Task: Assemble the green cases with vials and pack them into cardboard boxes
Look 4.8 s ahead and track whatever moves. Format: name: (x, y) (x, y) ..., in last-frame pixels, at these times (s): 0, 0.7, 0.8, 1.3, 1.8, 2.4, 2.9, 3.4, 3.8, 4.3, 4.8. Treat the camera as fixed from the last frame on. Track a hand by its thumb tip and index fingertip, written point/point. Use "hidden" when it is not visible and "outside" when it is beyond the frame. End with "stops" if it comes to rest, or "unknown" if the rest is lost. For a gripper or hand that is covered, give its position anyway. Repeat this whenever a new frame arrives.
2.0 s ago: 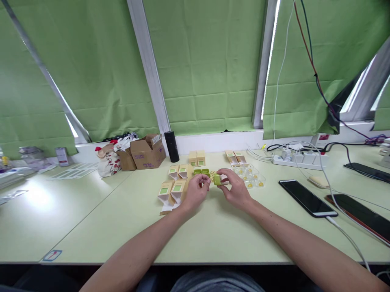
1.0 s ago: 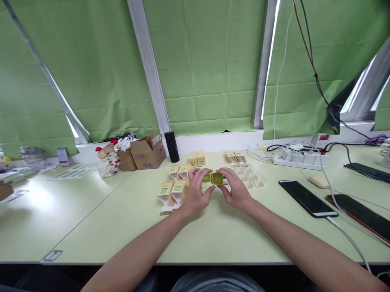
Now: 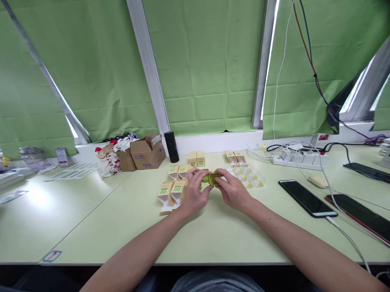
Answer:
green plastic case: (214, 178) (214, 178) (214, 178) (214, 178) (217, 174) (215, 181) (207, 175) stops
small white vial: hidden hidden hidden hidden hidden hidden (231, 175) (231, 175) (230, 176) (221, 174) (220, 176)
left hand: (211, 184)/(212, 174) (211, 184)/(212, 173) (212, 184)/(212, 174) (212, 184)/(212, 172) (209, 183)/(212, 172) (212, 185)/(216, 175) (209, 181)/(206, 168) (211, 182)/(205, 170) stops
right hand: (219, 184)/(211, 181) (220, 183)/(211, 181) (220, 183)/(212, 182) (220, 184)/(212, 179) (222, 175)/(222, 178) (221, 174)/(221, 183) (235, 178)/(230, 175) (237, 180)/(233, 178) (231, 174)/(230, 170) (222, 176)/(222, 176) (220, 179)/(222, 175)

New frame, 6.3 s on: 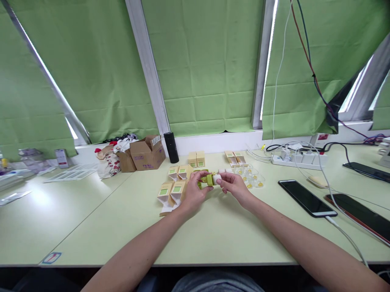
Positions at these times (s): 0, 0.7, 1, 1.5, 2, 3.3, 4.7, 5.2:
left hand: (210, 188)/(210, 175) (213, 189)/(212, 177) (213, 189)/(211, 178) (215, 185)/(213, 171) (214, 186)/(213, 171) (214, 181)/(215, 174) (219, 185)/(217, 175) (219, 186)/(216, 175)

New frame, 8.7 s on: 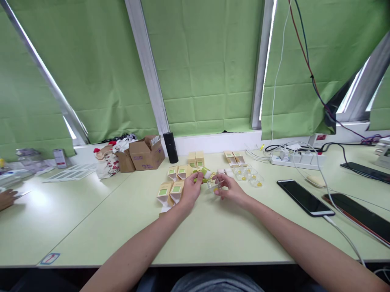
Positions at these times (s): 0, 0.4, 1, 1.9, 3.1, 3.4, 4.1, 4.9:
green plastic case: (204, 173) (204, 172) (204, 173) (208, 175) (211, 178) (213, 177) (213, 178) (215, 175)
clear plastic cover with yellow sticker: (214, 185) (213, 181) (214, 180) (214, 182) (213, 182) (213, 180) (215, 179) (217, 177)
left hand: (204, 171)/(207, 177) (204, 171)/(206, 176) (204, 170)/(207, 178) (210, 174)/(209, 182) (211, 176)/(209, 173) (212, 181)/(208, 174) stops
right hand: (215, 193)/(213, 181) (215, 182)/(213, 179) (215, 181)/(213, 177) (220, 175)/(214, 176) (214, 187)/(215, 175) (216, 183)/(217, 172) (217, 180)/(216, 173) (222, 175)/(218, 169)

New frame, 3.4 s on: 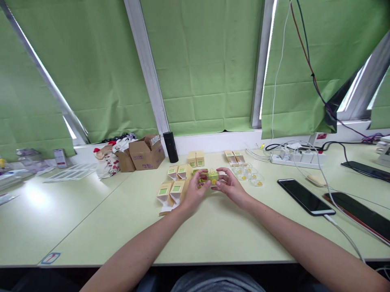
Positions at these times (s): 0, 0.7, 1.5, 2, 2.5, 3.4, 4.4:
green plastic case: (213, 177) (213, 177) (215, 175) (212, 177) (211, 177) (217, 191) (218, 190)
clear plastic cover with yellow sticker: (213, 179) (215, 179) (217, 176) (214, 180) (214, 178) (218, 195) (219, 195)
small tan carton with green label: (230, 157) (230, 157) (230, 157) (230, 157) (230, 157) (228, 157) (205, 155)
left hand: (212, 181)/(208, 173) (215, 181)/(210, 172) (213, 180)/(210, 171) (215, 182)/(208, 170) (214, 184)/(210, 172) (221, 200)/(219, 189) (208, 158)/(208, 165)
right hand: (216, 182)/(217, 172) (217, 179)/(216, 172) (222, 175)/(218, 168) (217, 180)/(220, 168) (220, 178)/(220, 170) (228, 164)/(228, 163) (218, 178)/(206, 173)

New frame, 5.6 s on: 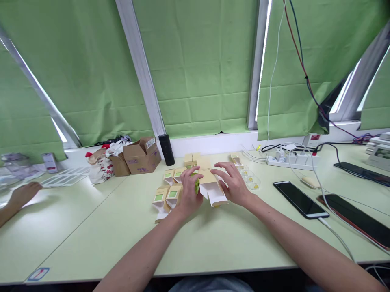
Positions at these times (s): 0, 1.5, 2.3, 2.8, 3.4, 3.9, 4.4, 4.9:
small tan carton with green label: (210, 185) (211, 170) (210, 174) (209, 175) (212, 174) (212, 173) (210, 173) (209, 174)
right hand: (223, 179)/(210, 171) (218, 181)/(215, 170) (216, 186)/(214, 173) (216, 185)/(213, 173) (217, 181)/(216, 172) (218, 181)/(217, 172) (218, 182)/(214, 174) (218, 184)/(213, 175)

